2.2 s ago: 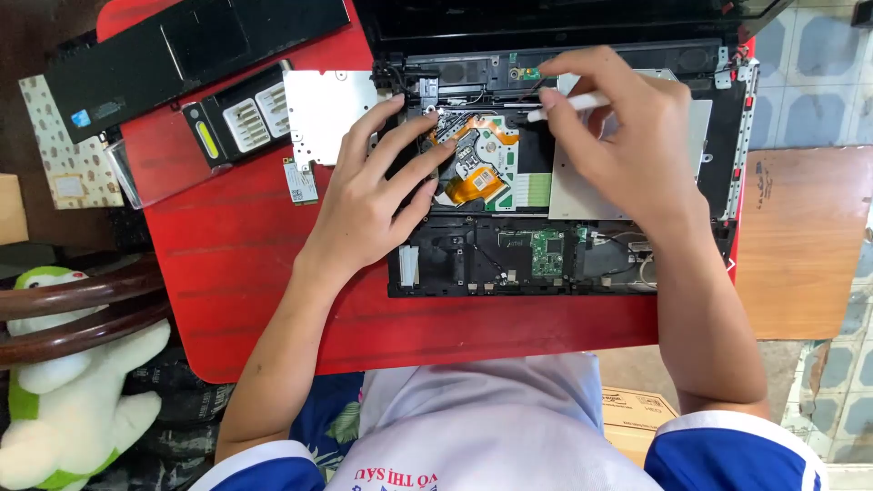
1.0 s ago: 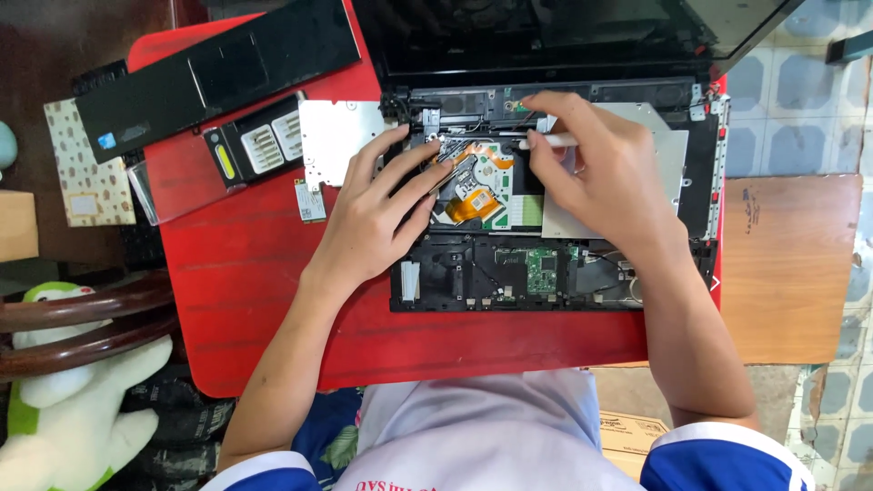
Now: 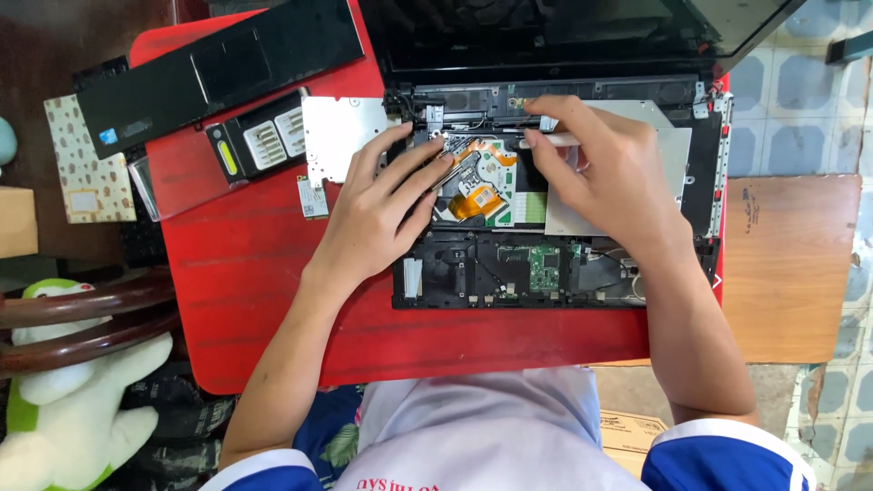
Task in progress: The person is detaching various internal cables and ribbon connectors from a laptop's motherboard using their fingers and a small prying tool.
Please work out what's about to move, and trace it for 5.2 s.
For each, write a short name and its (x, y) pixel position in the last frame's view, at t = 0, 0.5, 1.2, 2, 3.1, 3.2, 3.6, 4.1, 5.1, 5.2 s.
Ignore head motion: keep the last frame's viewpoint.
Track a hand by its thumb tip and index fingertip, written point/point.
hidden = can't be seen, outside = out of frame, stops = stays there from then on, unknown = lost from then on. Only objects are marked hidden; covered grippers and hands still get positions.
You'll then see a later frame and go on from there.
small white screwdriver: (557, 140) (559, 144) (556, 149) (552, 139) (557, 143) (553, 144) (551, 142) (551, 144) (554, 146) (553, 159)
right hand: (533, 134)/(528, 111) (537, 133)/(527, 112) (534, 142)/(523, 118) (529, 138)/(524, 115) (534, 140)/(521, 111) (532, 147)/(519, 100) (534, 143)/(521, 105) (540, 145)/(522, 98) (533, 142)/(523, 113) (522, 162)/(516, 131)

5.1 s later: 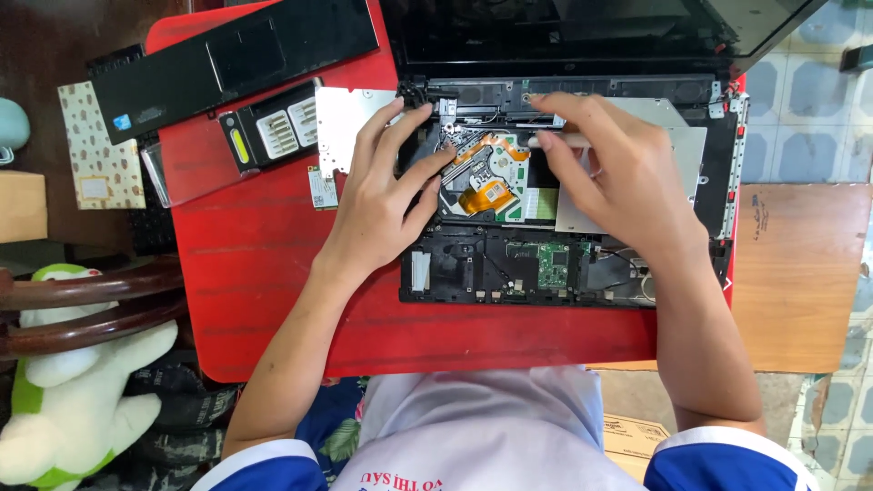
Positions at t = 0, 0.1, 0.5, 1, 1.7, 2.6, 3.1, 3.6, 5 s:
small white screwdriver: (567, 140) (566, 153) (534, 168) (511, 159) (508, 171) (520, 173) (512, 174) stops
left hand: (436, 172)/(451, 150) (441, 174)/(451, 153) (451, 182)/(467, 168) (458, 194)/(471, 174) stops
right hand: (546, 136)/(537, 106) (534, 156)/(530, 124) (509, 171)/(504, 140) (501, 171)/(497, 145) (505, 170)/(492, 150) (507, 170)/(493, 142) (506, 173)/(489, 147) (504, 175)/(493, 158) (500, 173)/(492, 142)

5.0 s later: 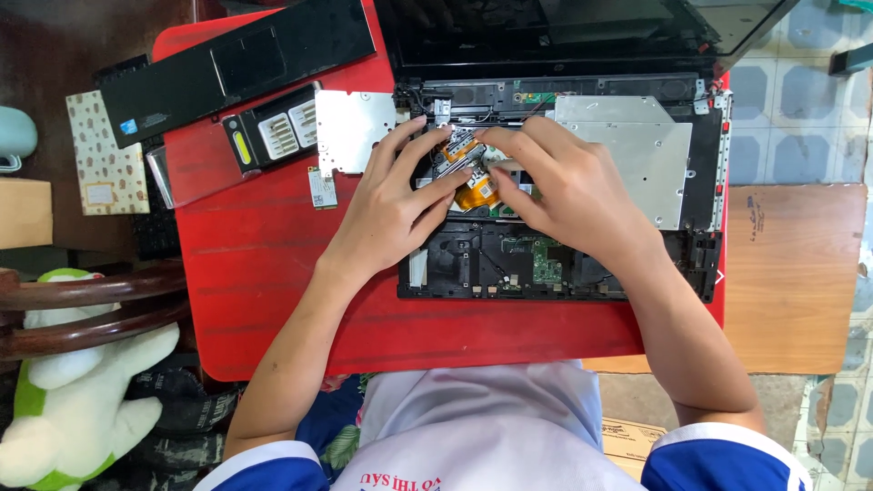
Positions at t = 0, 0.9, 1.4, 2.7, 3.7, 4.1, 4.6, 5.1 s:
small white screwdriver: (507, 165) (509, 169) (509, 167) (513, 171) (502, 175) (511, 171) (485, 170) (493, 176)
right hand: (495, 166)/(486, 137) (495, 167)/(480, 134) (497, 163)/(484, 143) (496, 168)/(485, 148) (493, 173)/(476, 147) (500, 174)/(482, 139) (491, 172)/(477, 157) (491, 177)/(469, 149)

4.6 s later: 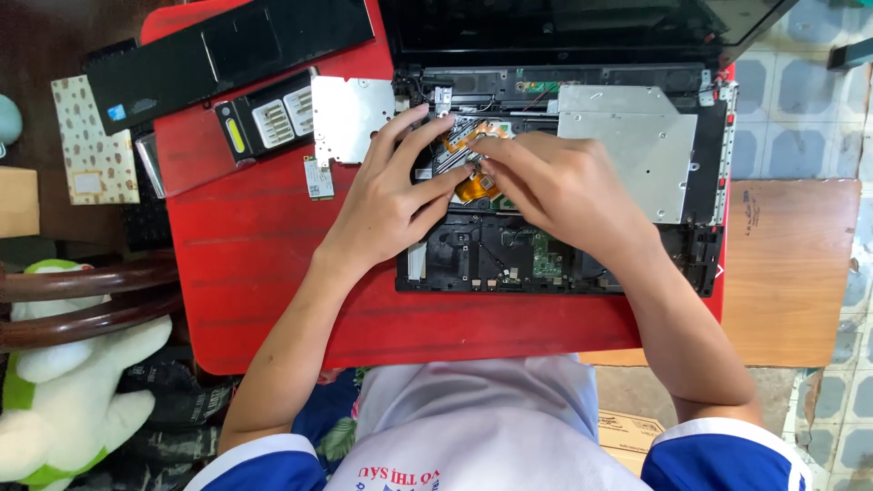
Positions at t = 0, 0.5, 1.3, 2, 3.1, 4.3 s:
small white screwdriver: (487, 161) (495, 166) (507, 175) (503, 171) hidden (567, 151)
right hand: (493, 163)/(479, 147) (493, 168)/(471, 139) (504, 172)/(477, 144) (497, 172)/(473, 142) (491, 164)/(475, 154) (537, 146)/(537, 121)

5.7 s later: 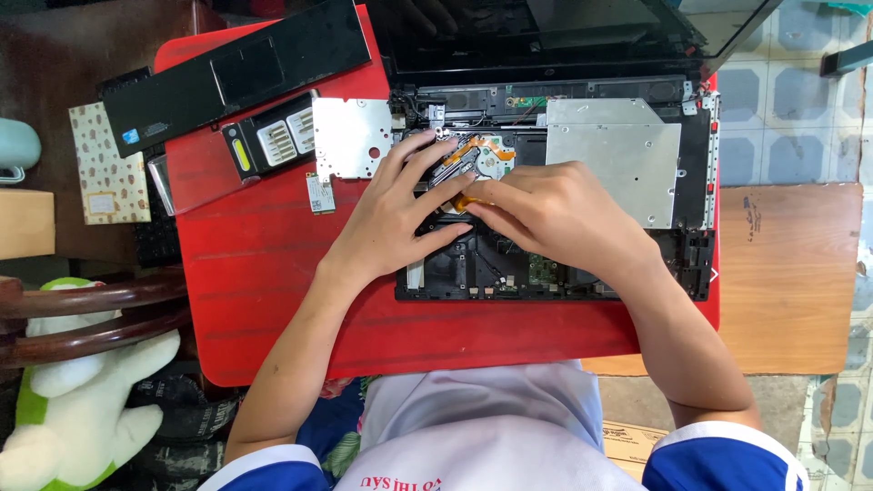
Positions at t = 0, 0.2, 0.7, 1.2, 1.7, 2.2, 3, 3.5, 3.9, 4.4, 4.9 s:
right hand: (479, 201)/(483, 208) (477, 205)/(477, 209) (477, 200)/(477, 207) (478, 206)/(478, 206) (477, 210)/(475, 206) (481, 203)/(479, 206) (480, 203)/(482, 208) (485, 211)/(469, 202) (475, 205)/(479, 195) (480, 201)/(477, 203) (495, 203)/(475, 189)

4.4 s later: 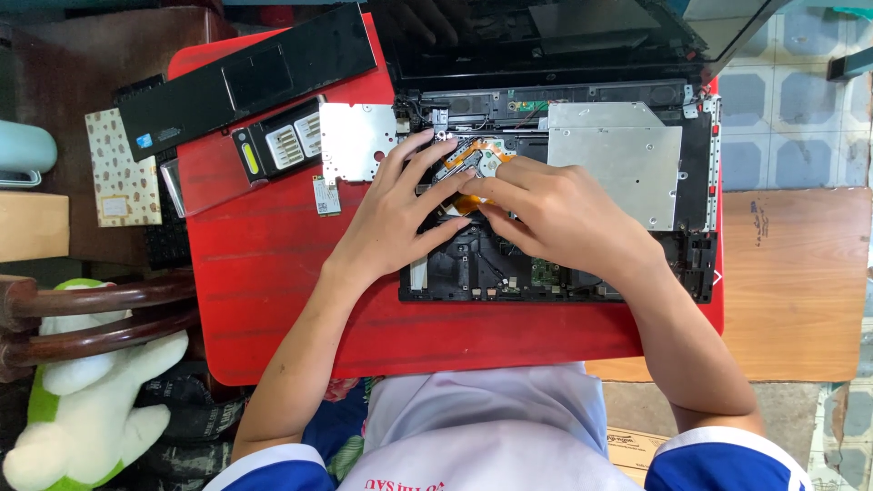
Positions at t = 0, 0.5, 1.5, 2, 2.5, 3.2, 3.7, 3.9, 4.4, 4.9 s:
left hand: (469, 216)/(470, 178) (469, 214)/(472, 178) (473, 216)/(476, 186) (477, 220)/(484, 187) (474, 215)/(477, 187) (482, 228)/(480, 189) (478, 229)/(487, 190) (481, 230)/(492, 181) (482, 231)/(492, 195) (480, 230)/(495, 192)
right hand: (481, 202)/(478, 204) (495, 203)/(476, 189) (510, 195)/(503, 189) (508, 192)/(507, 196) (514, 205)/(501, 199) (516, 213)/(481, 177) (517, 211)/(489, 193) (525, 211)/(484, 188) (515, 207)/(493, 193) (511, 208)/(493, 190)

